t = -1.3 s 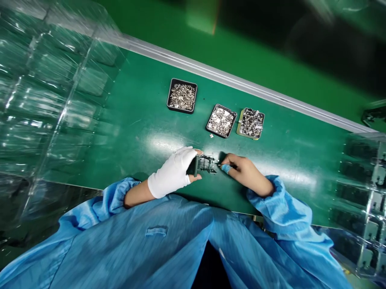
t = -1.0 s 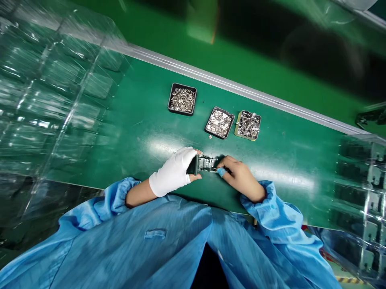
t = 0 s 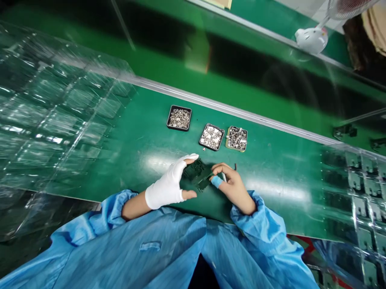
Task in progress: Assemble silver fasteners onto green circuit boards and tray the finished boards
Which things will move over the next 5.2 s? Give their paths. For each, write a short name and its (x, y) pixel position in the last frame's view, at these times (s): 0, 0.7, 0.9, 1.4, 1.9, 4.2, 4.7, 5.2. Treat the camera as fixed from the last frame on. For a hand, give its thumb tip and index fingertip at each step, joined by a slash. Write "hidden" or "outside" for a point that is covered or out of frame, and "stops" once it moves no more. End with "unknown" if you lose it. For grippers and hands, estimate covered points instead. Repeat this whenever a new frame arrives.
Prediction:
black L-shaped hex key: (226, 170) (231, 180) stops
small silver fastener: hidden hidden hidden (237, 153) (207, 166) hidden hidden hidden
left hand: (200, 191)/(195, 159) (196, 190)/(202, 163) (192, 176)/(195, 156) (197, 166)/(201, 161) (197, 171)/(200, 162) (71, 114)/(80, 122) outside (161, 183)/(161, 150)
right hand: (212, 176)/(213, 177) (250, 144)/(246, 142) (251, 144)/(247, 143) (239, 155)/(237, 150) (210, 168)/(208, 170) unknown

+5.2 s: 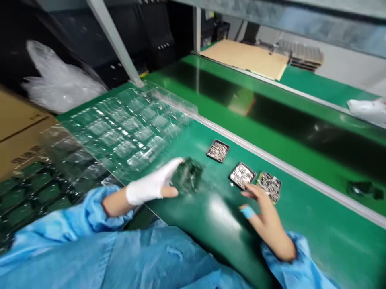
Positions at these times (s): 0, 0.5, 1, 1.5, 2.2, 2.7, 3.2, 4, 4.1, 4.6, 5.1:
green circuit board: (188, 177) (225, 219) (223, 218) (223, 218) (223, 218) (223, 218) (223, 218) (223, 218) (223, 218) (219, 220) (222, 222)
small silver fastener: hidden hidden hidden (224, 227) hidden hidden hidden (228, 240) (240, 223) (226, 222) hidden
left hand: (192, 208)/(197, 177) (225, 187)/(226, 188) (228, 184)/(227, 187) (226, 227)/(218, 231) (227, 221)/(231, 223) (217, 213)/(215, 213) (222, 255)/(218, 262) (222, 240)/(221, 227) (222, 236)/(224, 206) (217, 226)/(226, 212) (218, 230)/(226, 216)
right hand: (247, 216)/(248, 192) (219, 236)/(223, 204) (245, 221)/(246, 203) (230, 236)/(222, 229) (244, 232)/(243, 233) (263, 258)/(258, 251) (263, 250)/(261, 250) (233, 239)/(232, 242) (241, 228)/(238, 230) (230, 226)/(226, 224) (231, 224)/(229, 223)

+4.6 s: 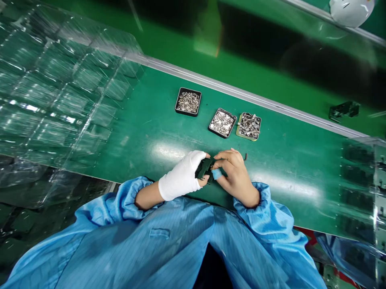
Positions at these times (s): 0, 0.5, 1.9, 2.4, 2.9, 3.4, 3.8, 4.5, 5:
green circuit board: (206, 169) (208, 170) (199, 156) (199, 156) (199, 156) (199, 156) (199, 156) (204, 163) (202, 165)
small silver fastener: hidden hidden hidden (214, 150) (210, 158) (207, 174) (211, 162) hidden hidden
left hand: (205, 174)/(210, 160) (206, 177)/(211, 164) (196, 156)/(194, 138) (204, 150)/(207, 149) (208, 156)/(207, 161) (204, 170)/(202, 175) (207, 171)/(202, 148) (202, 169)/(207, 153) (199, 156)/(199, 158)
right hand: (216, 170)/(213, 170) (217, 167)/(215, 168) (228, 126)/(222, 127) (215, 144)/(215, 147) (212, 159)/(210, 160) (205, 174)/(206, 175) (215, 163)/(215, 166) (218, 161)/(211, 159) (211, 163)/(202, 160)

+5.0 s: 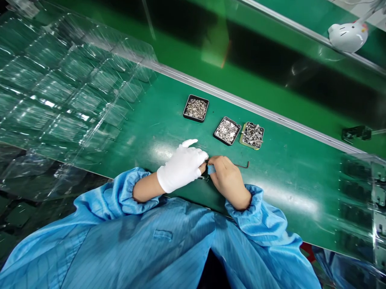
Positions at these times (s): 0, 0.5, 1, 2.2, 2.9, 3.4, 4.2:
green circuit board: (206, 169) (211, 165) (210, 165) (213, 165) (218, 169) stops
black L-shaped hex key: (241, 166) (231, 164) (224, 163) (251, 167) stops
small silver fastener: hidden hidden hidden hidden (247, 154) (217, 169) (217, 159)
left hand: (203, 161)/(202, 163) (204, 174)/(208, 152) (204, 174)/(209, 156) (208, 175)/(215, 154) (212, 163)/(211, 163) (217, 168)/(213, 175) (213, 163)/(219, 158)
right hand: (214, 168)/(206, 165) (232, 165)/(226, 162) (227, 168)/(222, 168) (221, 176)/(217, 174) (255, 156)/(251, 157) (220, 174)/(218, 170) (222, 162)/(221, 163)

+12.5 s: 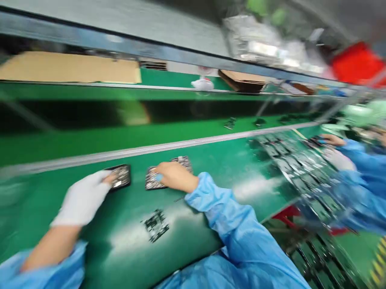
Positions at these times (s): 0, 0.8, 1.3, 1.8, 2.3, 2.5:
small silver fastener: hidden (125, 177) (114, 178) (121, 182) (164, 202) (168, 205)
left hand: (115, 175)/(117, 179) (123, 175)/(125, 181) (114, 179)/(117, 180) (120, 180)/(125, 183) (160, 235)/(148, 208) (161, 230)/(150, 207)
right hand: (160, 177)/(153, 176) (126, 179)/(128, 179) (113, 178)/(120, 178) (111, 184)/(123, 181) (165, 192)/(168, 193) (169, 199)/(171, 201)

